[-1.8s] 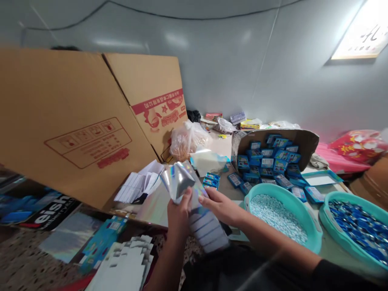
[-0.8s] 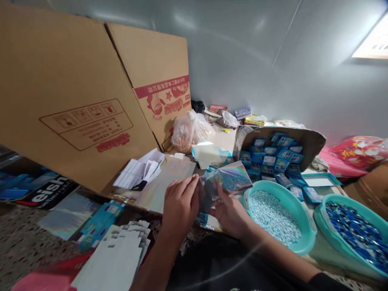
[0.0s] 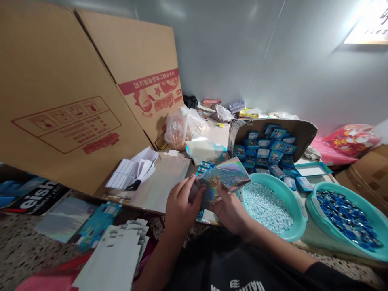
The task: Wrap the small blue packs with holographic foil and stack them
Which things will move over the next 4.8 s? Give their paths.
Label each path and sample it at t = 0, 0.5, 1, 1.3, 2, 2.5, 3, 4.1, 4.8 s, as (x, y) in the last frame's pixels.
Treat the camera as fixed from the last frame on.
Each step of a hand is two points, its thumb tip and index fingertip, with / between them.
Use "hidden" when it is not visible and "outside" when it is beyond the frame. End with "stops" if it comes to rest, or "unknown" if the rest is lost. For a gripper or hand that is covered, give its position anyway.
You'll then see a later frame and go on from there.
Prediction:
holographic foil sheet: (222, 179) (223, 179) (222, 179) (216, 182) (176, 193) (199, 221) (242, 209) (253, 188) (260, 186)
left hand: (203, 191)/(196, 176) (205, 194)/(202, 182) (198, 191)/(196, 182) (193, 193)/(189, 184) (159, 200)/(161, 196) (192, 210)/(197, 208) (227, 204)/(231, 198) (204, 177)/(199, 174) (209, 160)/(206, 162)
right hand: (218, 181)/(208, 181) (221, 181)/(210, 179) (218, 183)/(208, 179) (212, 185)/(201, 179) (185, 190)/(188, 179) (201, 205)/(201, 210) (236, 190)/(238, 197) (256, 178)/(255, 185) (218, 165)/(217, 163)

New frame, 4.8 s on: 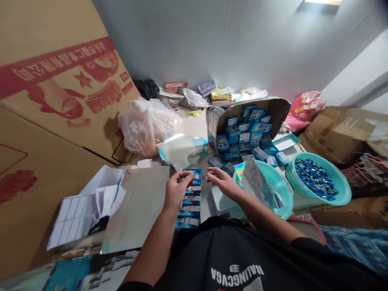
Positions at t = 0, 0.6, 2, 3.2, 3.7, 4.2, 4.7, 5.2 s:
holographic foil sheet: (257, 184) (257, 184) (255, 185) (222, 197) (256, 209) (247, 204) (260, 181) (271, 185)
left hand: (195, 175)/(191, 174) (193, 172)/(191, 173) (172, 176)/(164, 174) (212, 192)/(182, 183) (229, 196)/(237, 181) (220, 206)/(229, 204) (189, 191)/(160, 177) (202, 175)/(191, 165)
right hand: (208, 176)/(205, 171) (201, 176)/(202, 183) (267, 185)/(264, 183) (240, 191)/(235, 187) (253, 195)/(240, 189) (252, 192)/(240, 186) (266, 191)/(264, 191) (220, 182)/(216, 170)

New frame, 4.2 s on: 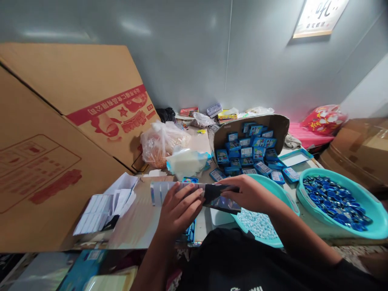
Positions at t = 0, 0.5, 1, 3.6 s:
holographic foil sheet: (205, 196) (254, 194) (249, 190) (249, 190)
left hand: (197, 205)/(203, 203) (173, 190)/(154, 177) (188, 179)/(182, 171) unknown
right hand: (223, 193)/(214, 187) (262, 205)/(263, 206) (203, 186)/(202, 176) (189, 172)/(185, 164)

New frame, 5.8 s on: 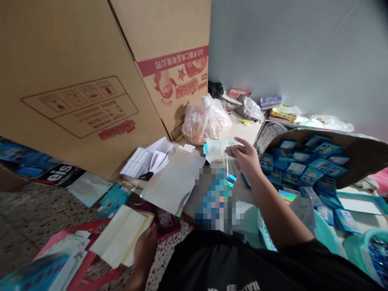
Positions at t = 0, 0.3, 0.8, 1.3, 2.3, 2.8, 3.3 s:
clear plastic bag: (229, 160) (229, 208) (200, 209) (197, 210) (179, 203) (195, 274) outside
left hand: (158, 222)/(160, 225) (188, 189)/(194, 186) (183, 192)/(182, 196) (177, 207)/(175, 205) (157, 195)/(157, 214) (149, 282)/(163, 283) unknown
right hand: (229, 145)/(232, 139) (230, 185)/(230, 187) (222, 186)/(230, 191) (222, 180)/(221, 184) (212, 190)/(216, 184) (231, 246)/(234, 242) outside

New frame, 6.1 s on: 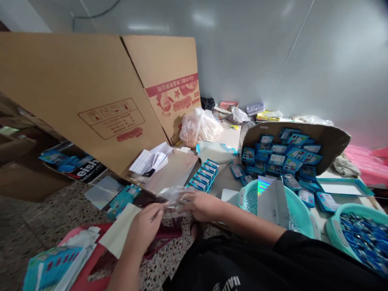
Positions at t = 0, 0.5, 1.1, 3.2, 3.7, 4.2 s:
stack of small blue packs: (203, 177) (202, 183) (208, 195) hidden (218, 202) (220, 197)
clear plastic bag: (173, 202) (165, 202) (161, 177) (182, 177) (190, 170) (187, 165)
left hand: (164, 208)/(169, 206) (157, 196)/(156, 198) (149, 187)/(150, 188) (189, 179)/(193, 179) (189, 175)/(191, 173) (185, 183)/(191, 176)
right hand: (186, 213)/(177, 217) (214, 158)/(211, 167) (218, 179)/(212, 189) unknown

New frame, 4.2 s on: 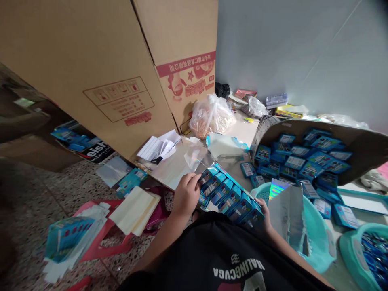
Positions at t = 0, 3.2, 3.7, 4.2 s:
stack of small blue packs: (230, 198) (207, 187) (207, 186) (211, 185)
clear plastic bag: (199, 162) (206, 153) stops
right hand: (254, 199)/(256, 205) (216, 176)/(213, 166) (215, 176)/(214, 168) (216, 178)/(217, 169)

